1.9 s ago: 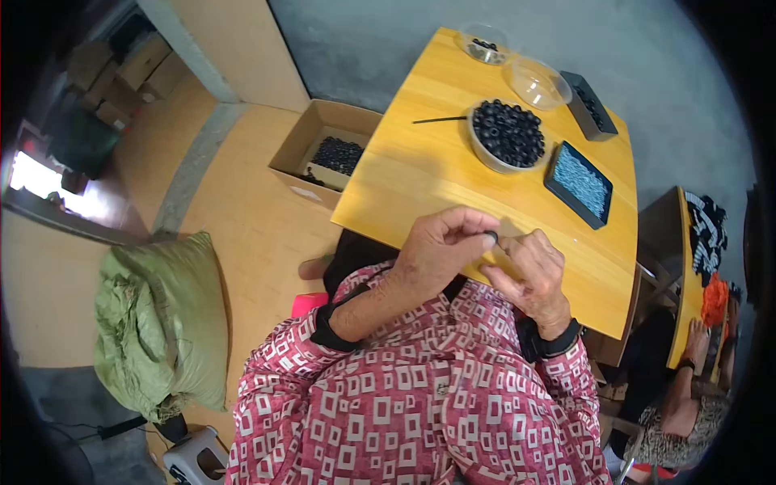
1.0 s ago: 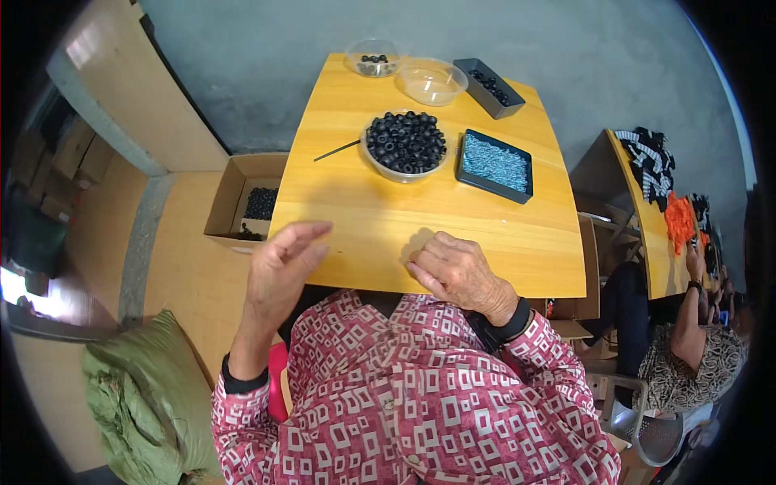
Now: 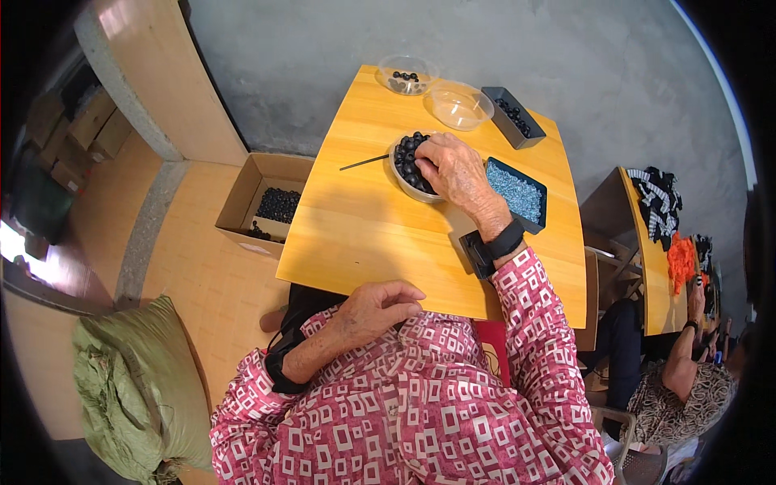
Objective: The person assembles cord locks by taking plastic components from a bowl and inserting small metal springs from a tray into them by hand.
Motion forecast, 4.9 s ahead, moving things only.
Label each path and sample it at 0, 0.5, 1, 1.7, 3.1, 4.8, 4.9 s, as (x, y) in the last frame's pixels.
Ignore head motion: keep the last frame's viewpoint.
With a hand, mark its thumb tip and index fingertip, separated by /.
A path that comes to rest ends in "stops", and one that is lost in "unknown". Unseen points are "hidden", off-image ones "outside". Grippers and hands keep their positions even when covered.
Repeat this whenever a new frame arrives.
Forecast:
black round cord lock body: hidden hidden hidden (423, 309) (405, 288) (419, 276) (419, 274)
left hand: (414, 309)/(419, 299) (412, 300)/(417, 292) (397, 280)/(406, 269) (410, 305)/(417, 286) (401, 288)/(406, 277) (412, 278)/(418, 267) (413, 275)/(418, 264)
right hand: (424, 163)/(425, 156) (416, 157)/(418, 152) (416, 170)/(416, 164) (466, 200)/(465, 187) (475, 218)/(474, 212) (517, 186)/(513, 183) (516, 188)/(513, 184)

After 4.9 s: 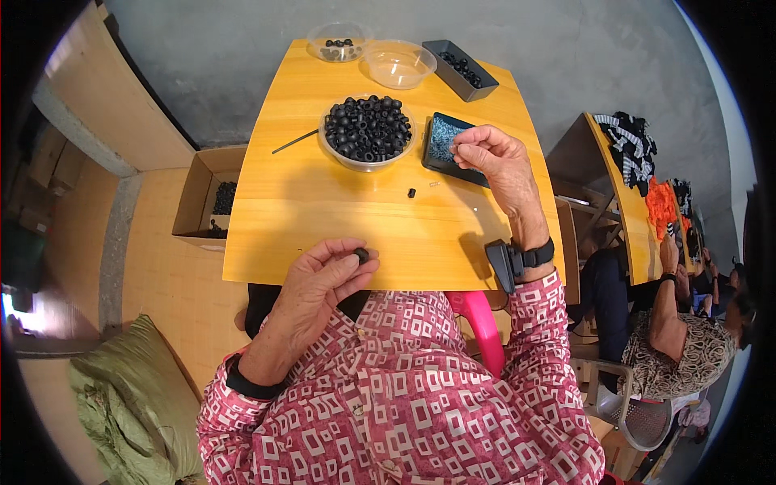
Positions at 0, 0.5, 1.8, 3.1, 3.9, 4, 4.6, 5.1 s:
black round cord lock body: (361, 256) (367, 252) (387, 260) (380, 256) (375, 259) stops
small black cord lock plunger: (411, 193) (411, 193) (411, 193) (411, 193) (411, 193) (411, 193) (411, 193) (405, 217)
small metal spring: (453, 148) (442, 201) (397, 257) (387, 257) (377, 260) stops
small metal spring: hidden (430, 205) (470, 207) stops
left hand: (354, 259)/(360, 245) (362, 258)/(365, 240) (372, 265)/(381, 248) (363, 259)/(375, 241) stops
right hand: (463, 145)/(459, 141) (450, 208)/(450, 192) (406, 271)/(404, 258) (393, 268)/(387, 254) (439, 177)/(437, 166) (437, 176)/(435, 166) (460, 146)/(459, 140) (418, 193)/(408, 183)

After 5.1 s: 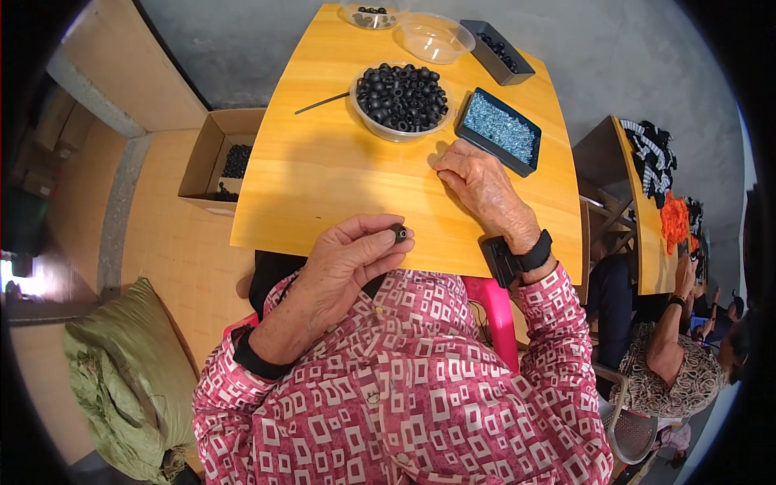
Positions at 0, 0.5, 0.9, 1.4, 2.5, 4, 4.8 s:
black round cord lock body: (398, 233) (403, 233) (406, 239) (410, 242) (416, 246) stops
small black cord lock plunger: (437, 196) (430, 229) (417, 243) (421, 244) (426, 255) stops
left hand: (387, 233)/(398, 221) (390, 236)/(401, 221) (393, 241)/(404, 225) (395, 243)/(407, 228) (400, 244)/(409, 235) (398, 242)/(408, 241) (403, 248)/(410, 240)
right hand: (448, 174)/(439, 163) (437, 236)/(430, 221) (427, 253)/(422, 238) (433, 254)/(431, 242) (435, 265)/(435, 250) (439, 263)/(437, 250) (429, 271)/(428, 257)

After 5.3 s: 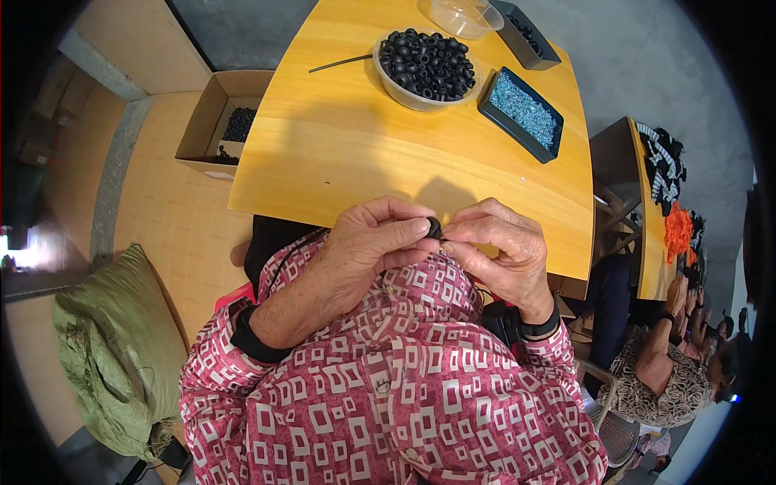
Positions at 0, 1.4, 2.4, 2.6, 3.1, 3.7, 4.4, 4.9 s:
black round cord lock body: (433, 228) (429, 223) (430, 224) (432, 231) (433, 254) (439, 227) (502, 196) (527, 198)
small black cord lock plunger: (444, 239) hidden hidden (439, 239) (439, 239) (437, 240) (518, 204) (540, 200)
left hand: (419, 220)/(429, 213) (415, 218)/(422, 212) (417, 220)/(423, 212) (420, 229)/(426, 216) (427, 246)/(429, 215) (430, 225)/(436, 206) (488, 209)/(502, 175) (515, 208)/(531, 183)
right hand: (451, 249)/(453, 237) (443, 238)/(447, 229) (447, 240)/(447, 228) (442, 250)/(441, 229) (436, 276)/(428, 239) (438, 255)/(440, 216) (519, 219)/(534, 197) (541, 209)/(553, 190)

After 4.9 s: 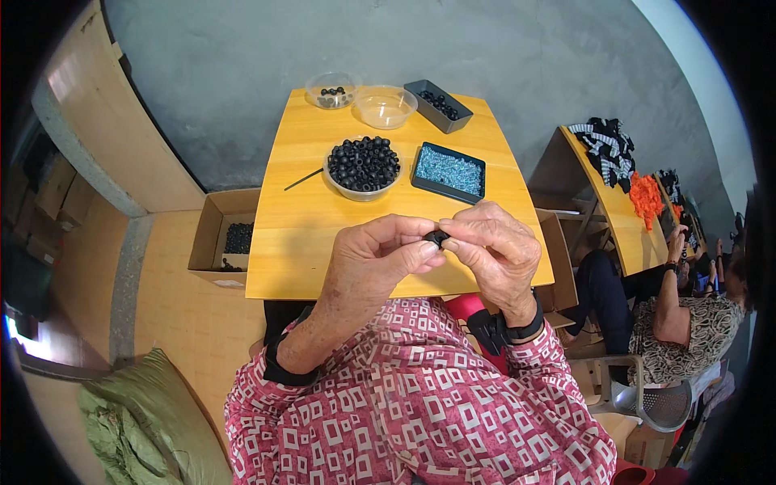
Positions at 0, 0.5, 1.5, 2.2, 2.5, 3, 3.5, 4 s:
black round cord lock body: (433, 239) (432, 242) (432, 243) (429, 242) (432, 243) (427, 249) (417, 239) (399, 239)
left hand: (427, 249)/(435, 228) (424, 252)/(432, 233) (424, 246)/(428, 235) (420, 239)/(424, 233) (422, 240)/(416, 224) (420, 242)/(408, 224) (413, 233)/(414, 226) (392, 224)/(397, 221)
right hand: (445, 243)/(447, 226) (448, 248)/(447, 233) (434, 252)/(440, 229) (421, 253)/(432, 220) (425, 250)/(437, 226) (423, 256)/(432, 235) (416, 247)/(431, 235) (403, 254)/(415, 244)

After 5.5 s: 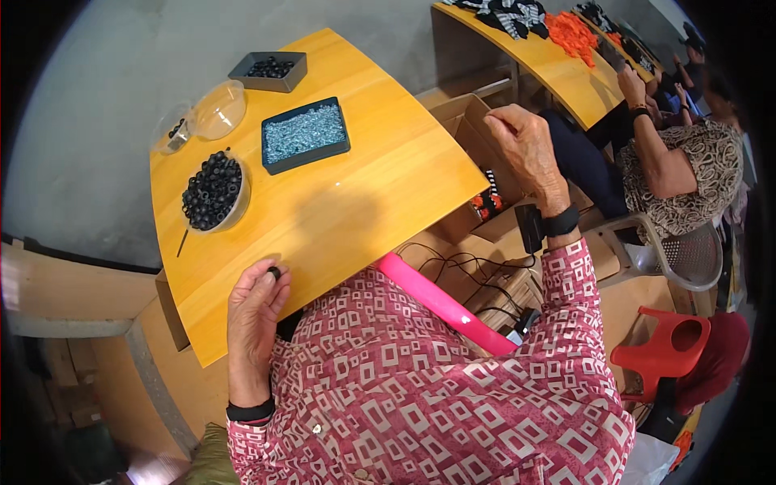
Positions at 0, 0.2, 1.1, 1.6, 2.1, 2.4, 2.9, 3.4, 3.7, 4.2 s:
black round cord lock body: (274, 273) (279, 272) (290, 280) (288, 280) (273, 283) (273, 279) stops
small metal spring: hidden hidden hidden (308, 119) (270, 259) (266, 270) (272, 278) hidden hidden hidden
left hand: (270, 275)/(272, 259) (272, 276)/(275, 261) (285, 283)/(287, 269) (281, 283)/(285, 269) (263, 290)/(264, 269) (264, 287)/(266, 268) (265, 284)/(266, 274) stops
right hand: (492, 121)/(494, 118) (481, 125)/(483, 122) (305, 129)/(305, 125) (309, 116)/(310, 119) (277, 249)/(270, 244) (278, 268)/(270, 265) (287, 278)/(273, 271) (283, 281)/(266, 276) (283, 276)/(269, 264) (282, 283)/(269, 270)

